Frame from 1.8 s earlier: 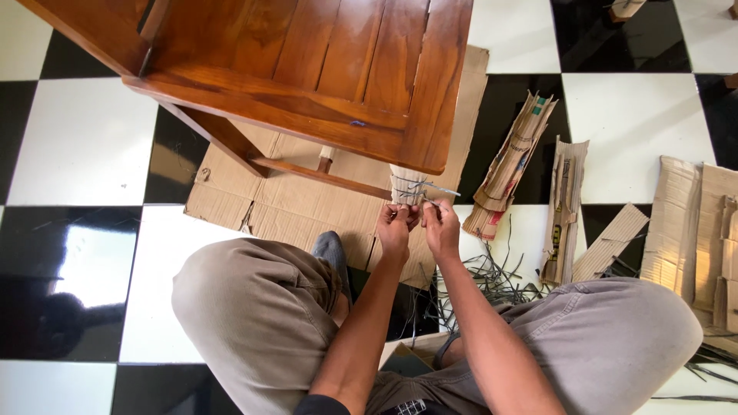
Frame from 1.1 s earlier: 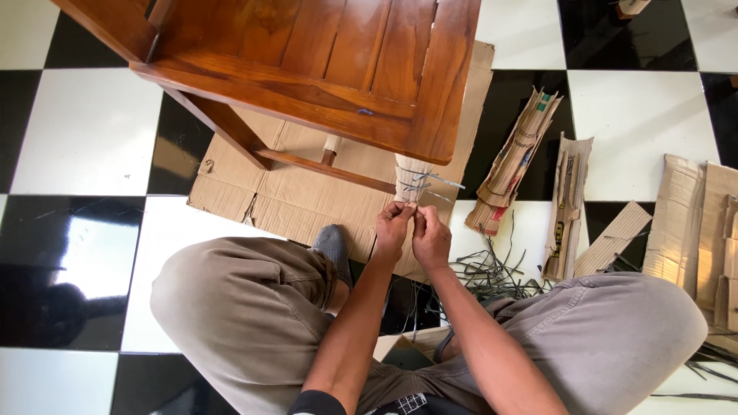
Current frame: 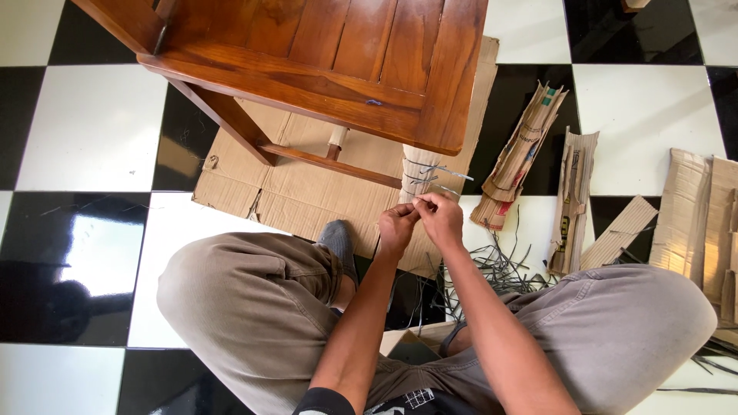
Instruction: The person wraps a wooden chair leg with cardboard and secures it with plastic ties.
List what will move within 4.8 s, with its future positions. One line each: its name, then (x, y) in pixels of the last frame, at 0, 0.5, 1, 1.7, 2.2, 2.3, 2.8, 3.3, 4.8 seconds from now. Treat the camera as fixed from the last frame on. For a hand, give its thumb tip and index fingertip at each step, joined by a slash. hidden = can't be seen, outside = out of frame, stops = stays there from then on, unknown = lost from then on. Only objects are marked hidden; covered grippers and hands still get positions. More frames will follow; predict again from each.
left hand: (423, 208)/(422, 208) (417, 215)/(419, 208) (414, 202)/(407, 195) (415, 202)/(415, 202) (419, 202)/(415, 200) (419, 201)/(415, 199) (420, 209)/(417, 200) stops
right hand: (413, 202)/(416, 199) (420, 200)/(422, 200) (422, 204)/(419, 199) (421, 204)/(423, 205) (424, 204)/(421, 200) (423, 205)/(420, 201) (425, 206)/(420, 201) (435, 199)/(440, 198) (443, 174)/(442, 185)

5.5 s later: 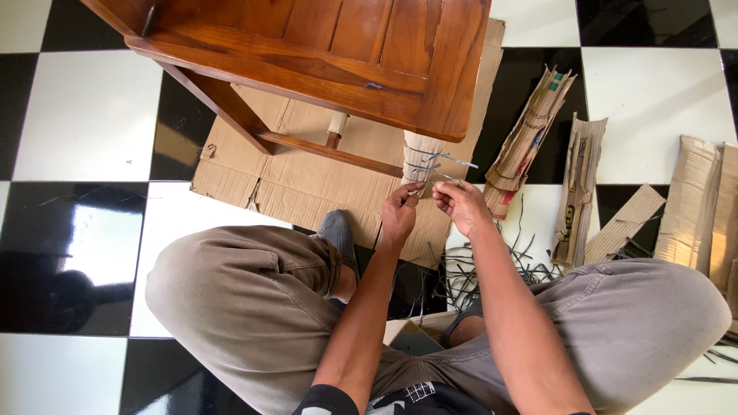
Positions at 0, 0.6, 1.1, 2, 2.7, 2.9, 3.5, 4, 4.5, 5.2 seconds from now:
right hand: (436, 183)/(442, 182) (428, 190)/(427, 183) stops

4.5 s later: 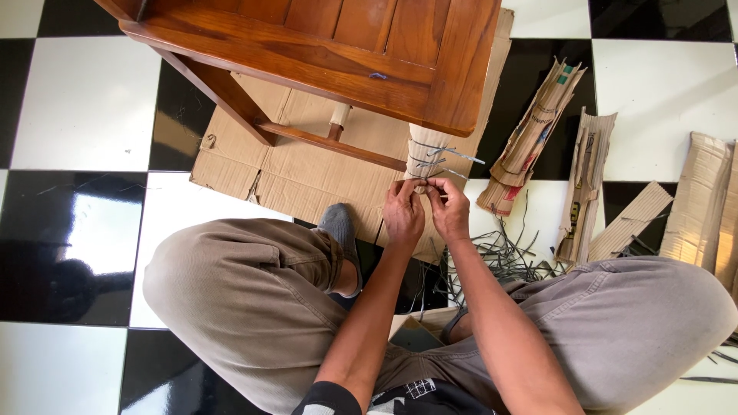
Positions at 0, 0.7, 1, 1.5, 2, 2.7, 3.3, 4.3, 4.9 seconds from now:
thin dark plastic tie: (422, 186) (422, 181) (423, 180) (423, 181) (424, 181) (420, 190) (416, 169) stops
thin dark plastic tie: hidden hidden hidden hidden hidden hidden hidden (424, 218) (414, 199)
left hand: (413, 195)/(427, 185) (419, 187)/(416, 186) (418, 186)/(415, 187) (417, 187)/(415, 186) (413, 183)/(411, 186) (413, 184)/(415, 187) (407, 214)/(409, 217) (426, 219)/(426, 218) (386, 190)/(384, 196)
right hand: (427, 187)/(426, 182) (427, 188)/(426, 184) (427, 189)/(425, 183) (426, 189)/(424, 182) (433, 185)/(435, 180) (427, 197)/(426, 194) (446, 205)/(446, 202) (423, 222)/(422, 224) (445, 205)/(449, 208)

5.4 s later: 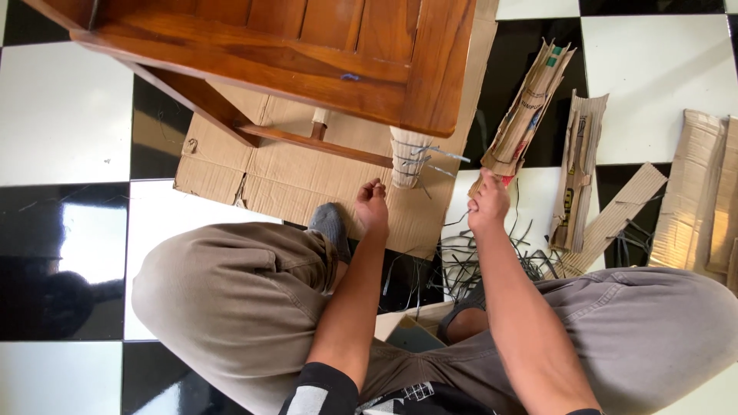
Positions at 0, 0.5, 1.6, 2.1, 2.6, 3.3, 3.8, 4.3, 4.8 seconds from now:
thin dark plastic tie: (424, 195) hidden (384, 184) (400, 194) (403, 195) stops
left hand: (380, 186)/(378, 181) (386, 175)/(385, 161) (388, 182)/(385, 184) (396, 192)/(391, 194) (404, 191)/(403, 192) (405, 202)/(403, 202) (401, 204)/(397, 197) (399, 199)/(398, 201) (393, 192)/(401, 192)
right hand: (490, 169)/(488, 176) (422, 167)/(422, 161) (417, 178)/(417, 185) (410, 187)/(411, 191) (401, 204)/(404, 209) (401, 195)/(403, 191) (405, 195)/(404, 194) stops

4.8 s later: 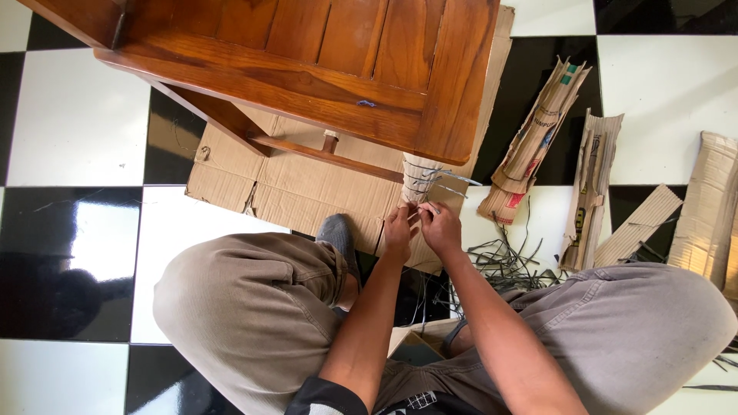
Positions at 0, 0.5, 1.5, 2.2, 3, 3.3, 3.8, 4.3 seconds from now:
thin dark plastic tie: (416, 212) (415, 212) (420, 204) (419, 197) (424, 209) (429, 205) (426, 212) (426, 205)
left hand: (407, 204)/(415, 204) (402, 200)/(412, 205) (410, 206)/(407, 208) (403, 198)/(403, 203) (426, 209)/(426, 209) (429, 213)/(428, 213) (423, 224)/(426, 218) (414, 215)/(424, 211)
right hand: (420, 210)/(420, 211) (420, 210)/(418, 206) (433, 208)/(435, 207) (440, 196)/(444, 206) (425, 214)/(424, 215) (435, 206)/(434, 202) (423, 206)/(423, 202) (430, 209)/(421, 205)

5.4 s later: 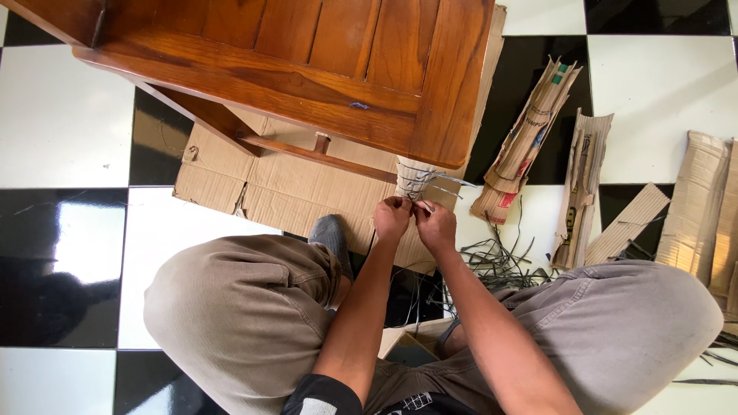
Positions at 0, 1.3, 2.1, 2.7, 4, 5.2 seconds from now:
thin dark plastic tie: (413, 202) (411, 204) (408, 203) (409, 198) (405, 206) (397, 187)
left hand: (407, 201)/(407, 205) (408, 205)/(408, 206) (405, 207)/(405, 206) (397, 199)/(393, 200) (405, 204)/(402, 208) (444, 235)/(443, 234)
right hand: (416, 207)/(414, 206) (417, 209)/(413, 205) (415, 210)/(411, 205) (424, 204)/(427, 199) (413, 234)/(415, 236) (442, 271)/(445, 260)

